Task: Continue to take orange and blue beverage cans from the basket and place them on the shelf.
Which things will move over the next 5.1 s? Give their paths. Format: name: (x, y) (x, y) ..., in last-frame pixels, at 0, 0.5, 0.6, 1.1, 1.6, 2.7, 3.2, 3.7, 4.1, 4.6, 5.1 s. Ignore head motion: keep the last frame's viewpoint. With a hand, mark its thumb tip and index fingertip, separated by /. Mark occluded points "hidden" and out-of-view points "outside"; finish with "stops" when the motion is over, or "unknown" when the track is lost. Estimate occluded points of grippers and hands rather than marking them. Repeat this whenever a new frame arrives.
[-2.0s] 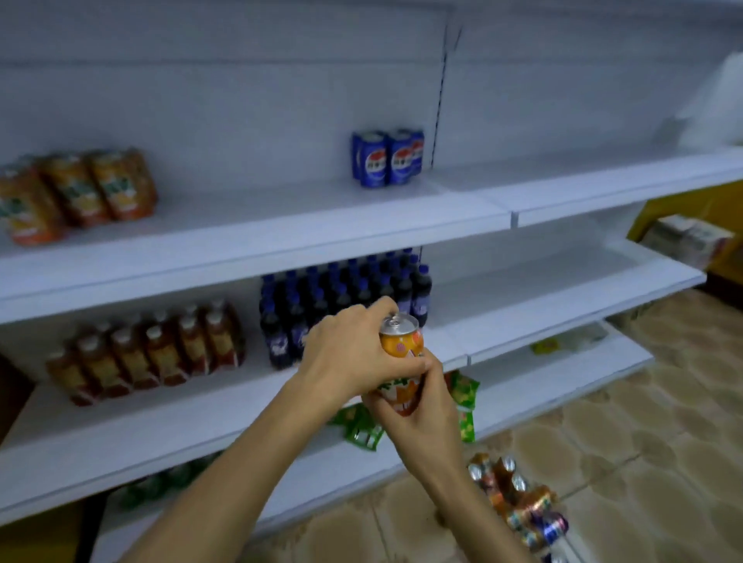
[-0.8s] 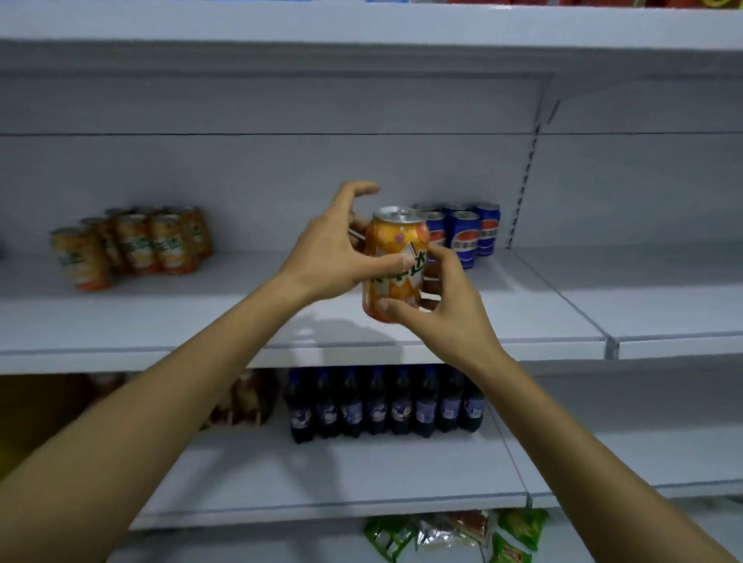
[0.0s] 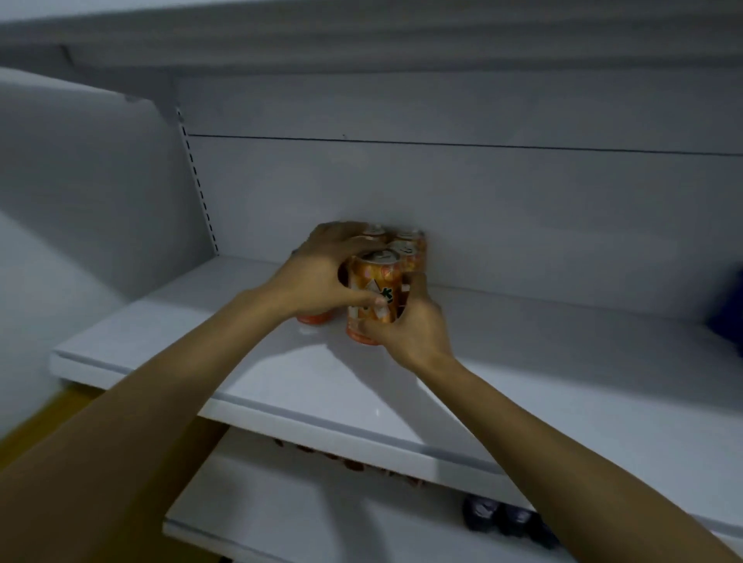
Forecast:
orange Mirinda can: (375, 296) (351, 292) stops
left hand: (387, 303)/(386, 244) (355, 291)/(362, 247) (354, 292)/(358, 249) (344, 303)/(341, 243) outside outside outside outside outside outside unknown
right hand: (361, 312)/(395, 272) (335, 314)/(370, 276) (335, 313)/(370, 276) (352, 359)/(380, 308) outside outside outside outside outside unknown

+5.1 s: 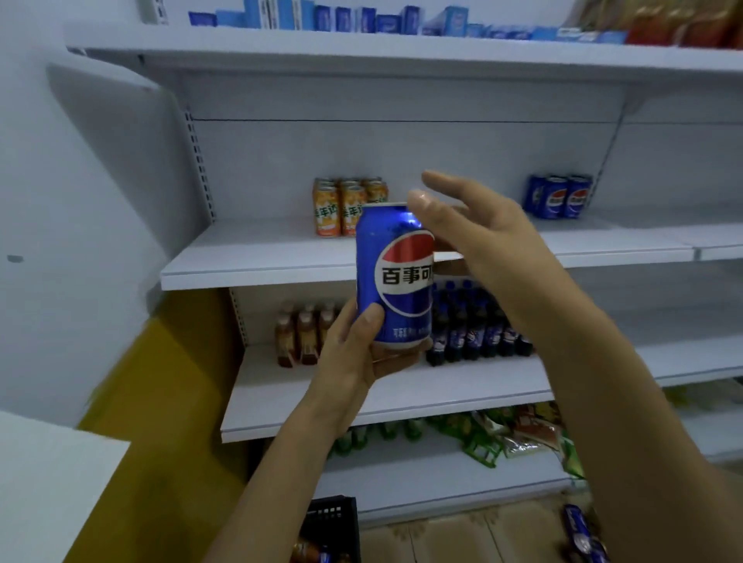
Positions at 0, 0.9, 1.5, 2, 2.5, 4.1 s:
blue Pepsi can: (396, 276) (734, 255) (661, 204) (606, 195) (592, 196) hidden
left hand: (393, 310)/(398, 286) outside/(711, 235) (673, 213)/(650, 193) unknown
right hand: (413, 198)/(417, 173) outside/(737, 211) (655, 202)/(654, 172) (604, 195)/(603, 176) (591, 197)/(590, 179) outside/(449, 525)

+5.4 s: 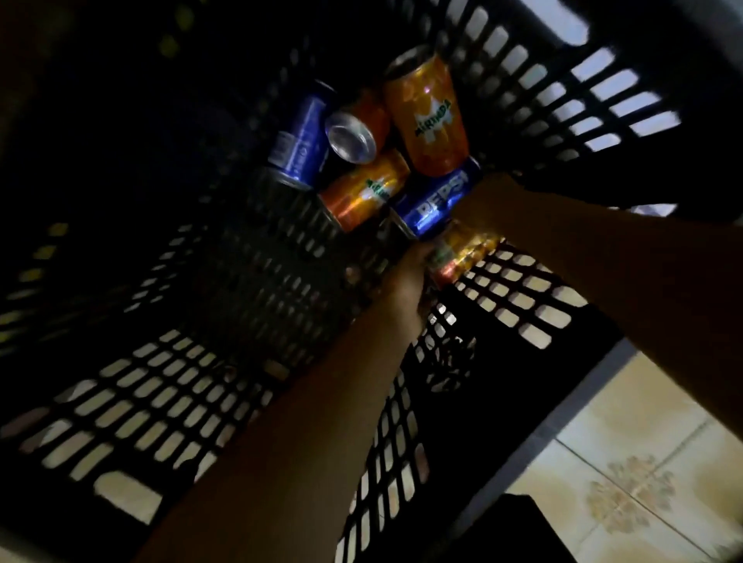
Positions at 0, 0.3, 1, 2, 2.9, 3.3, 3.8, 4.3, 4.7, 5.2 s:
orange Mirinda can: (462, 250) (442, 259) hidden hidden hidden hidden hidden hidden hidden hidden

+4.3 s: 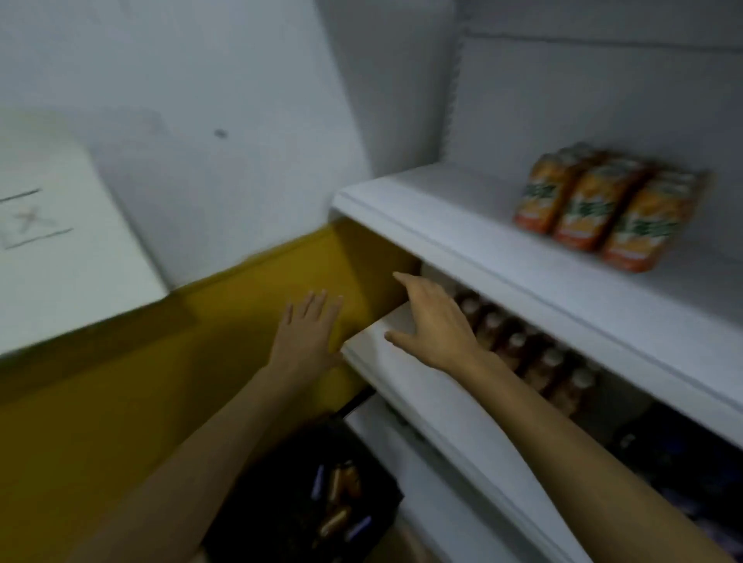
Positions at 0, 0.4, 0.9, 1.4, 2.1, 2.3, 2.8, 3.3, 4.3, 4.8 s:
orange Mirinda can: (334, 522) (334, 522) (334, 522) (334, 522) (313, 487) (316, 444) (311, 344) (187, 327) outside outside
left hand: (345, 350)/(339, 291) outside/(195, 527) outside/(262, 534) (311, 528)/(309, 522) (298, 477)/(306, 483) (295, 441)/(303, 445) (283, 350)/(301, 358) (148, 382)/(207, 327) (670, 253)/(660, 224) (701, 226)/(696, 170)
right hand: (383, 330)/(396, 269) (278, 562)/(298, 501) (307, 559)/(327, 524) (330, 512)/(342, 503) (330, 479)/(329, 491) (338, 438)/(336, 450) (359, 325)/(354, 327) (227, 325)/(292, 312) (693, 241)/outside (701, 232)/outside

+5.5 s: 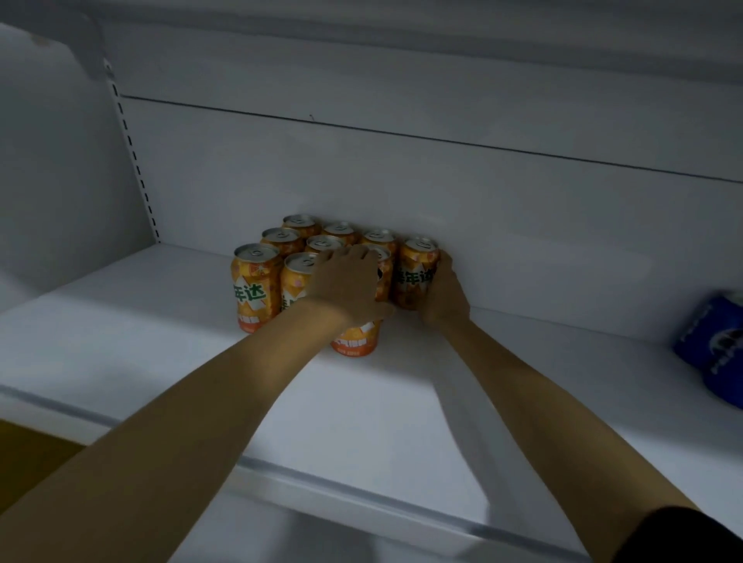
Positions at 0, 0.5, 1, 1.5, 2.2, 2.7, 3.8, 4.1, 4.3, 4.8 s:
left hand: (397, 303)/(374, 248) (173, 287)/(156, 217) outside outside outside outside outside unknown
right hand: (385, 289)/(434, 252) (354, 302)/(374, 236) outside outside outside outside outside unknown

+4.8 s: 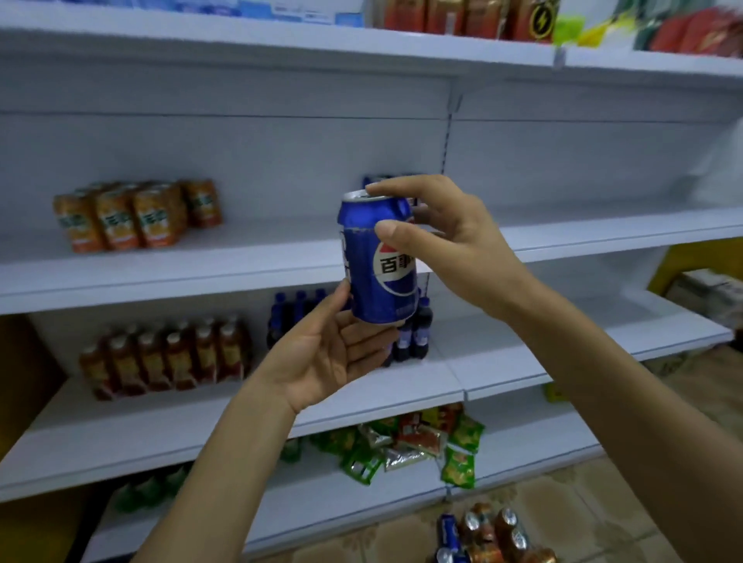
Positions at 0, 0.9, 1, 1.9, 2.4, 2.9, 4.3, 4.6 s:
blue Pepsi can: (380, 257) (444, 208) (429, 197) (384, 207) (381, 204) (381, 204) hidden hidden
left hand: (352, 285)/(394, 312) (426, 216)/(438, 242) (411, 210)/(415, 223) (389, 215)/(374, 202) (355, 220)/(348, 184) (183, 272)/(175, 231) outside outside
right hand: (378, 222)/(368, 187) (442, 204)/(444, 173) (425, 197)/(428, 168) (380, 211)/(385, 201) (382, 205)/(394, 184) (271, 266)/(270, 225) outside outside

